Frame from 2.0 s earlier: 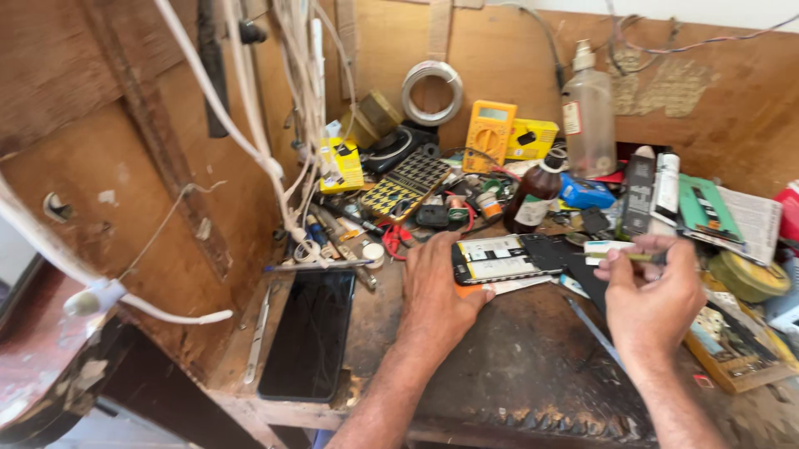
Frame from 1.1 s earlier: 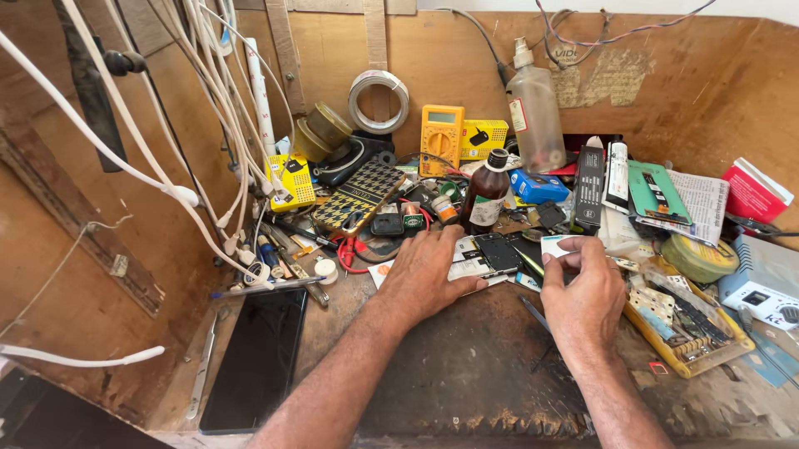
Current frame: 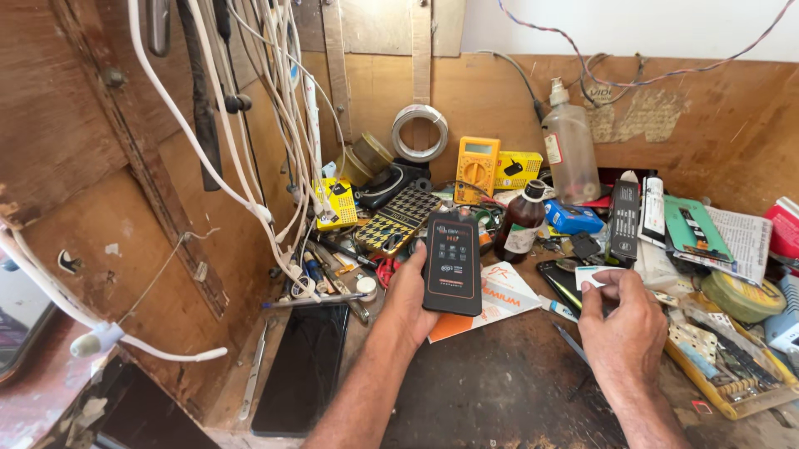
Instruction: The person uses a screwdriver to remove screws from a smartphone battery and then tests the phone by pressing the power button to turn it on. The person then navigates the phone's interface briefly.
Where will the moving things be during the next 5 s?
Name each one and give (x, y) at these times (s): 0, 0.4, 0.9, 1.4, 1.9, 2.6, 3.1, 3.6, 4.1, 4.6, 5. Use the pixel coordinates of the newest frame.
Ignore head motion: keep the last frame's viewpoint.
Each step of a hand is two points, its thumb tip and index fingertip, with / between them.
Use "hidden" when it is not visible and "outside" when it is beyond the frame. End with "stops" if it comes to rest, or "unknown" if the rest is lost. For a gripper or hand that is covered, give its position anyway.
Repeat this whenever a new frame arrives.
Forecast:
black smartphone with printed screen film: (452, 262) (460, 262) (459, 256) (467, 257) (469, 259) (462, 274) (458, 278) stops
thin yellow-green screwdriver: (566, 293) (565, 290) (583, 313) stops
left hand: (421, 245)/(450, 245) (449, 264)/(455, 246) (448, 266)/(447, 238) (441, 255)/(450, 232) (437, 251)/(450, 235) (415, 238)/(426, 224) (405, 236)/(417, 231) (394, 229)/(417, 229) (391, 229)/(413, 230) (397, 231)/(416, 235) (402, 235)/(413, 234)
right hand: (588, 287)/(603, 281) (574, 273)/(591, 271) (489, 265)/(481, 269) (501, 267)/(491, 265) (503, 270)/(494, 267) (495, 283)/(484, 279) (491, 283)/(481, 281) stops

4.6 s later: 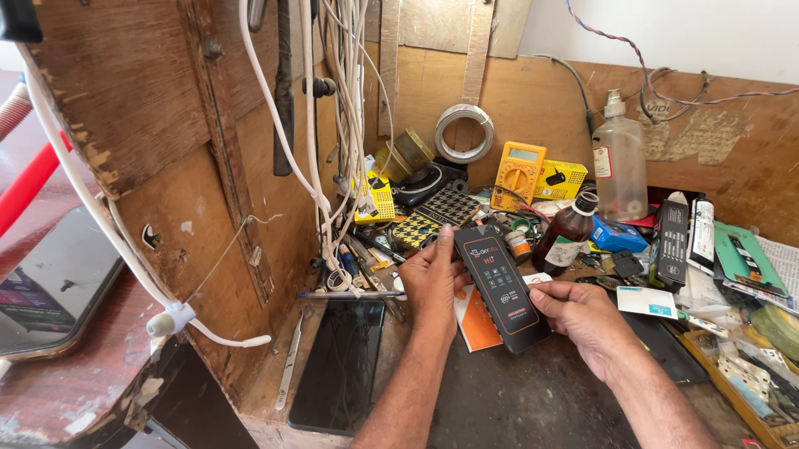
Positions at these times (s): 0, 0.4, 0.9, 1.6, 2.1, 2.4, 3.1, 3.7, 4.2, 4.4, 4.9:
left hand: (446, 233)/(462, 239) (448, 238)/(459, 238) (526, 276)/(499, 246) (528, 282)/(496, 240) (532, 283)/(500, 241) (482, 241)/(499, 239) (473, 253)/(487, 237) (462, 247)/(474, 236) (460, 227)/(466, 232) (462, 229)/(462, 233) (433, 228)/(460, 237)
right hand: (533, 293)/(524, 292) (532, 293)/(522, 295) (530, 270)/(517, 274) (527, 248)/(517, 257) (529, 251)/(519, 259) (538, 260)/(527, 267) (547, 274)/(533, 275) (535, 280)/(522, 282) (531, 298)/(529, 280) (527, 300)/(525, 282) (549, 275)/(529, 282)

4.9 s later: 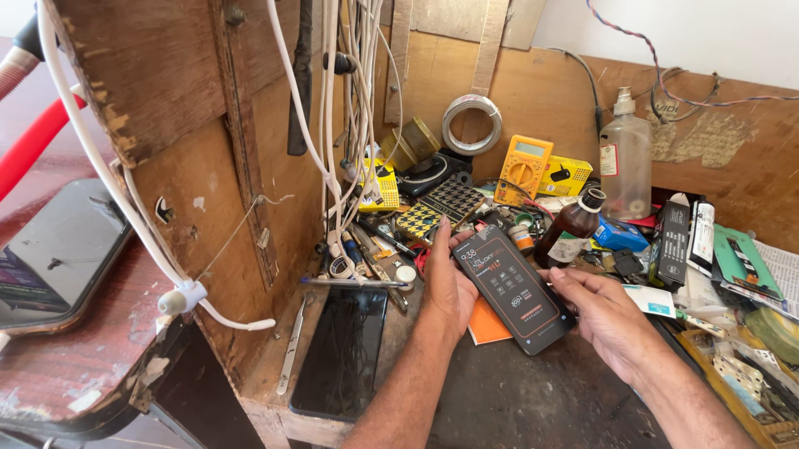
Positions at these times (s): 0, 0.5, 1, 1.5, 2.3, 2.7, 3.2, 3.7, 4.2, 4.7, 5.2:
black smartphone with printed screen film: (513, 289) (516, 290) (506, 267) (503, 267) (506, 272) (502, 274) (505, 281) (507, 286) (512, 292) stops
left hand: (441, 219)/(467, 230) (446, 226)/(476, 226) (467, 239)/(491, 234) (464, 235)/(491, 232) (467, 240)/(492, 239) (462, 241)/(485, 241) (521, 255)/(502, 236) (449, 229)/(492, 232) (460, 231)/(499, 231) (473, 247)/(497, 247) (473, 246)/(498, 247)
right hand: (557, 271)/(534, 278) (555, 290)/(538, 279) (543, 271)/(525, 261) (526, 308)/(521, 271) (555, 266)/(532, 262) (540, 258)/(525, 260) (536, 254)/(524, 260) (539, 270)/(521, 265) (534, 262)/(517, 270) (520, 310)/(520, 266) (549, 266)/(523, 275)

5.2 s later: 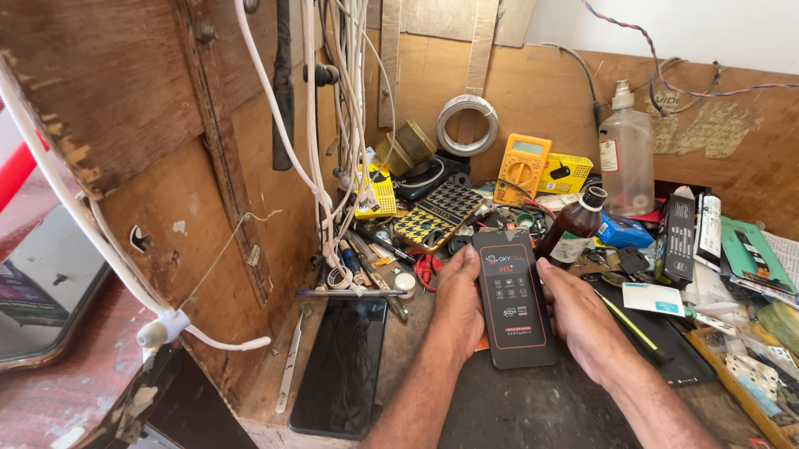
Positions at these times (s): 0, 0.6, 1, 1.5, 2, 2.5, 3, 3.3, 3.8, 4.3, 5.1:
black smartphone with printed screen film: (514, 298) (511, 296) (512, 296) (503, 289) (499, 282) (491, 274) (495, 270) stops
left hand: (467, 249)/(493, 249) (465, 248)/(490, 244) (465, 247)/(491, 246) (455, 244)/(476, 238) (447, 239)/(467, 234) (440, 236)/(459, 229) (447, 226)/(467, 220) (452, 227)/(469, 221) (448, 228)/(476, 220) stops
right hand: (546, 267)/(520, 276) (546, 273)/(519, 279) (548, 274)/(519, 283) (547, 275)/(521, 288) (551, 283)/(519, 287) (536, 309)/(516, 290) (535, 304)/(510, 290) (548, 297)/(519, 290) stops

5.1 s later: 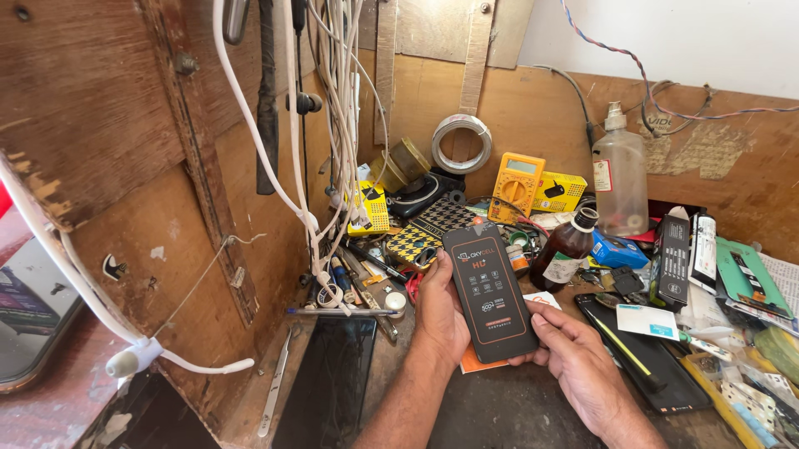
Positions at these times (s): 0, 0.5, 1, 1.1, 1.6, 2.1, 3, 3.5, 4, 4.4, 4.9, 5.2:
black smartphone with printed screen film: (491, 292) (493, 292) (493, 293) (493, 293) (495, 295) (503, 301) (505, 303) (503, 304) (501, 304) (497, 303) (492, 296) (490, 295)
left hand: (438, 249)/(468, 243) (442, 251)/(469, 244) (446, 248)/(471, 241) (445, 249)/(470, 243) (449, 248)/(476, 239) (460, 253)/(490, 251) (464, 254)/(492, 253) (461, 254)/(487, 252) (458, 254)/(487, 252) (452, 256)/(476, 251) (445, 252)/(472, 245) (441, 252)/(466, 244)
right hand: (541, 317)/(514, 309) (549, 310)/(519, 306) (539, 310)/(513, 310) (540, 310)/(515, 309) (519, 330)/(515, 304) (510, 344)/(511, 308) (557, 298)/(520, 303) (571, 309)/(561, 296) (544, 326)/(532, 312) (540, 320)/(528, 309) (538, 339)/(517, 332) (531, 349)/(513, 342)

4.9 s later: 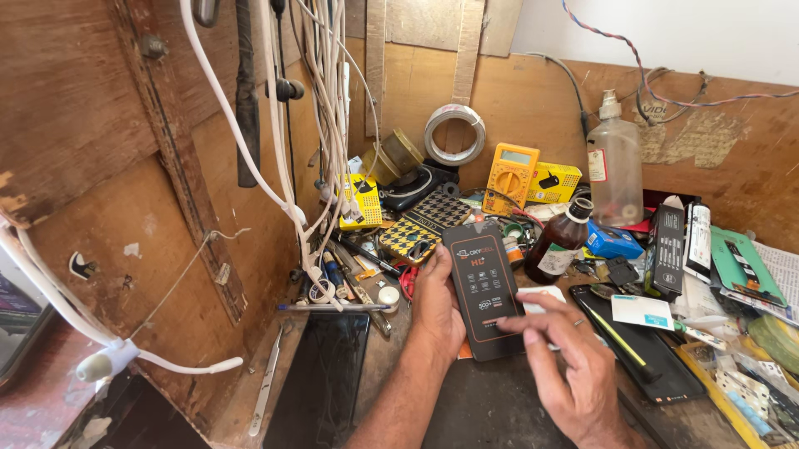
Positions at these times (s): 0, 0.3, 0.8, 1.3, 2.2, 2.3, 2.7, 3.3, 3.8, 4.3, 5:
right hand: (533, 332)/(512, 325) (526, 342)/(508, 335) (568, 306)/(555, 300) (559, 303)/(544, 302) (551, 304)/(532, 305) (550, 304)/(532, 303) (541, 313)/(534, 289) (538, 315)/(524, 295) (519, 329)/(511, 305) (522, 333)/(502, 331) (559, 317)/(544, 315)

